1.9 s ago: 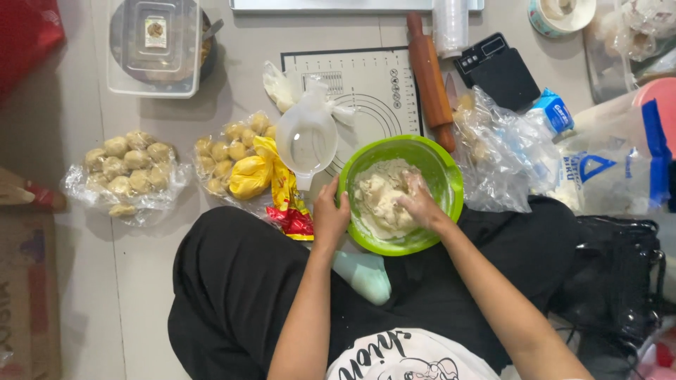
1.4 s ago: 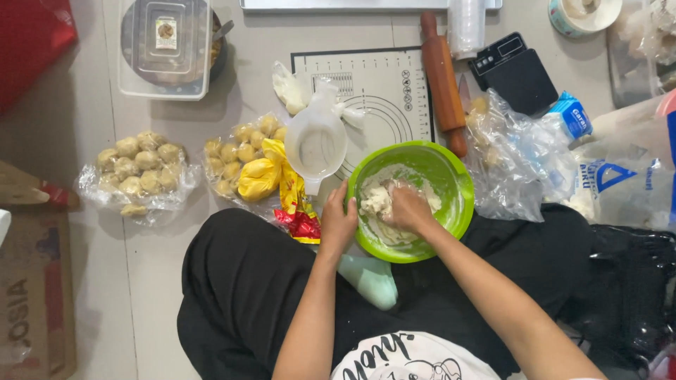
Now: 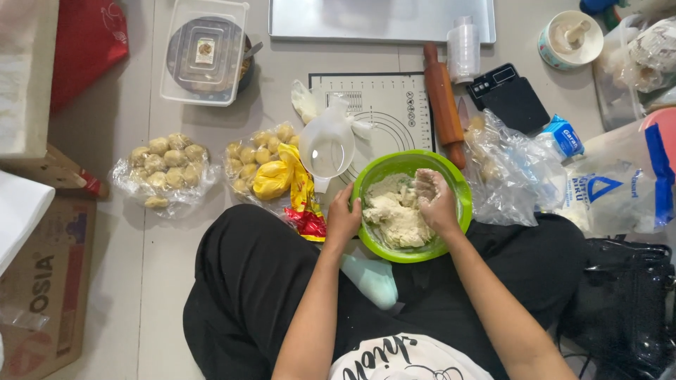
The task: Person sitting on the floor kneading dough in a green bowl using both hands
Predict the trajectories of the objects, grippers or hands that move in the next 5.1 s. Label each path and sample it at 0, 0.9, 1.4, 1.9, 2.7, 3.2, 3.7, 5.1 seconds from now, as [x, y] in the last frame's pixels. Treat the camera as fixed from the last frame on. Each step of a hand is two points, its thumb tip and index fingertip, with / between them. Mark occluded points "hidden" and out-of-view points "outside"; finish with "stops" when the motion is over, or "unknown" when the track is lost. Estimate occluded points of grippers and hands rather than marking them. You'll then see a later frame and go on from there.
lump of white dough: [398, 214] [395, 212] [391, 210] [395, 208] [406, 200] [397, 191] [396, 201] [397, 207]
left hand: [359, 199]/[353, 182] [359, 199]/[354, 181] [360, 196]/[354, 180] [358, 197]/[354, 180] [357, 197]/[353, 181] [440, 208]/[439, 176] [451, 205]/[440, 173] [417, 219]/[420, 201]
right hand: [421, 198]/[420, 171] [393, 226]/[405, 201] [382, 238]/[398, 186] [374, 222]/[379, 206] [403, 207]/[422, 187] [396, 232]/[401, 193] [405, 198]/[409, 171] [394, 234]/[387, 207]

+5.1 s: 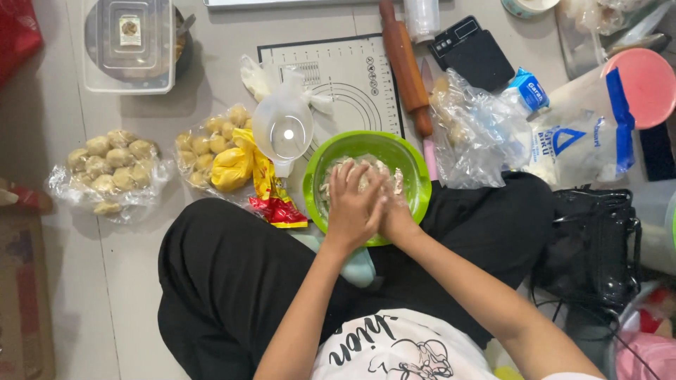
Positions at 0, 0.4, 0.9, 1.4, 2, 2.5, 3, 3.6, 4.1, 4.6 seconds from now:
lump of white dough: [365, 186] [356, 188] [357, 191] [367, 191] [371, 194] [356, 189] [365, 197] [369, 197] [373, 198] [371, 192]
left hand: [384, 197]/[386, 179] [404, 207]/[393, 189] [409, 200]/[392, 181] [380, 175]/[376, 174] [370, 182]/[363, 183] [331, 182]/[334, 179] [329, 179]/[327, 167] [355, 174]/[355, 167] [390, 190]/[367, 174] [379, 162]/[356, 147]
right hand: [366, 213]/[357, 186] [365, 216]/[358, 194] [364, 217]/[364, 202] [366, 217]/[360, 204] [383, 197]/[381, 195] [340, 196]/[352, 168] [364, 189]/[370, 165] [358, 186]/[368, 174] [369, 215]/[372, 184] [373, 200]/[377, 178]

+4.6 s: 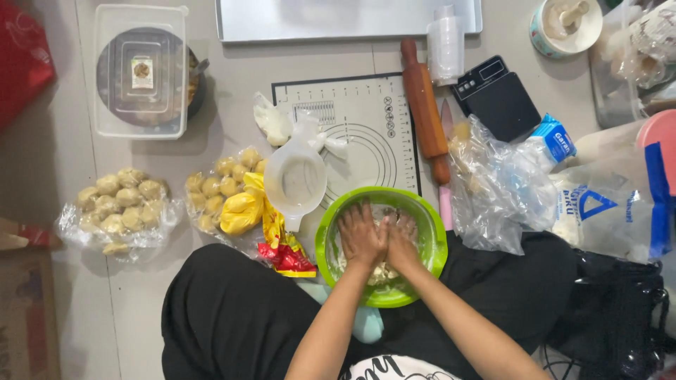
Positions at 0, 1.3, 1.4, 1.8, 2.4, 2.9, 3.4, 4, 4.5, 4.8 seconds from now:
lump of white dough: [380, 244] [378, 258] [379, 258] [380, 257] [379, 261] [378, 257] [379, 251] [375, 257] [384, 260] [384, 263]
left hand: [390, 220]/[367, 200] [361, 262]/[363, 253] [362, 260]/[365, 253] [372, 278]/[366, 241] [372, 278]/[364, 257] [367, 257]/[366, 250] [362, 254]/[366, 244] [362, 255]/[357, 228] [379, 274]/[376, 246] [378, 278]/[378, 249]
right hand: [382, 249]/[387, 223] [374, 260]/[377, 241] [377, 260]/[380, 243] [385, 265]/[386, 232] [374, 272]/[377, 234] [375, 267]/[370, 229] [369, 261]/[376, 239] [381, 270]/[382, 236] [392, 269]/[390, 239] [387, 261]/[389, 241]

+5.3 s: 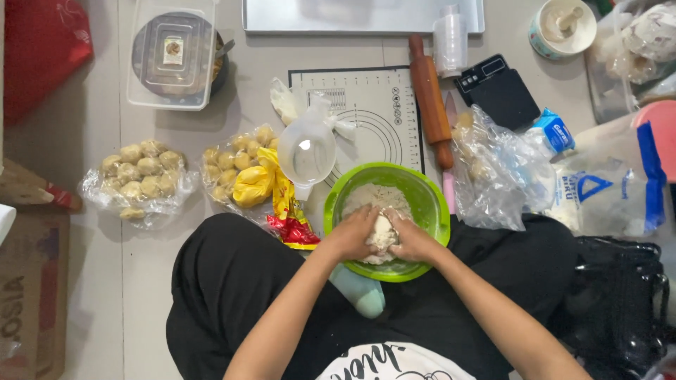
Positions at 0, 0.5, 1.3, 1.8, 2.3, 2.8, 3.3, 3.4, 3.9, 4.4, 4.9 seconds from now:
lump of white dough: [381, 234] [383, 221] [383, 226] [370, 224] [379, 229] [385, 231] [384, 236] [382, 233] [381, 226] [375, 239] [388, 233]
left hand: [378, 255]/[378, 209] [376, 215]/[374, 212] [363, 236]/[375, 197] [352, 205]/[352, 193] [360, 208]/[357, 195] [377, 239]/[373, 218] [372, 242]/[375, 225] [372, 233]/[371, 221] [369, 224]/[368, 207] [349, 225]/[352, 200] [387, 246]/[374, 219]
right hand: [387, 252]/[382, 212] [381, 231]/[381, 208] [388, 237]/[392, 208] [351, 223]/[353, 197] [386, 235]/[382, 194] [396, 227]/[392, 213] [377, 249]/[375, 223] [374, 243]/[376, 223] [372, 219]/[382, 212] [380, 254]/[382, 222] [388, 249]/[389, 210]

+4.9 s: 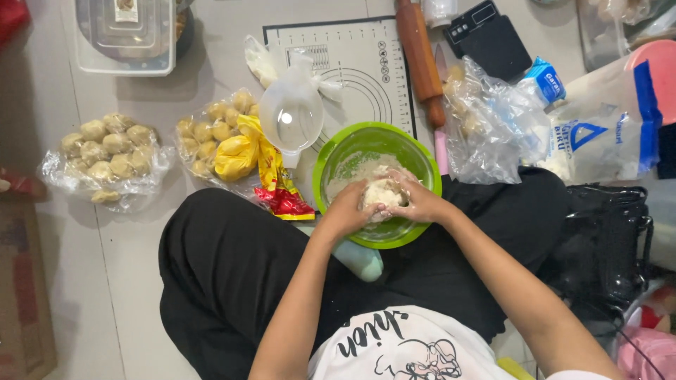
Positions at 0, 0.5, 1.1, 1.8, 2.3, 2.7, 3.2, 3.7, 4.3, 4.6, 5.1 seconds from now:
lump of white dough: [382, 195] [380, 191] [378, 188] [376, 192] [372, 182] [370, 185] [378, 193] [361, 180] [387, 186] [377, 177] [371, 172]
left hand: [382, 208]/[366, 182] [371, 199]/[366, 184] [371, 198]/[361, 173] [368, 215]/[359, 172] [361, 176]/[357, 168] [356, 185]/[356, 183] [362, 192]/[359, 174] [346, 175]/[341, 178] [383, 202]/[377, 174] [359, 194]/[361, 157] [355, 171]/[358, 164]
right hand: [383, 211]/[382, 172] [388, 206]/[376, 172] [383, 196]/[377, 168] [376, 208]/[372, 171] [376, 193]/[371, 163] [370, 186]/[374, 173] [390, 175]/[390, 158] [355, 196]/[352, 163] [384, 199]/[386, 170] [376, 195]/[369, 153] [369, 180]/[371, 162]

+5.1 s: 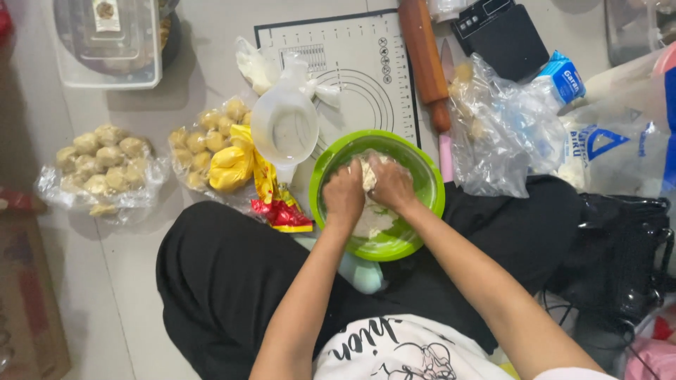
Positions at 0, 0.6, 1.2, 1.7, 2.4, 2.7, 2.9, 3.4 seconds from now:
lump of white dough: [369, 180] [377, 213] [378, 188] [382, 184] [372, 200] [372, 186] [373, 185] [377, 192]
left hand: [352, 180]/[354, 173] [369, 235]/[360, 205] [368, 182]/[368, 179] [365, 181]/[368, 160] [370, 222]/[359, 180] [361, 189]/[359, 172] [366, 172]/[363, 168] [376, 183]/[371, 153]
right hand: [367, 188]/[369, 169] [385, 228]/[388, 192] [376, 192]/[378, 170] [374, 191]/[375, 156] [373, 208]/[366, 180] [372, 191]/[368, 166] [370, 177]/[370, 162] [377, 184]/[377, 160]

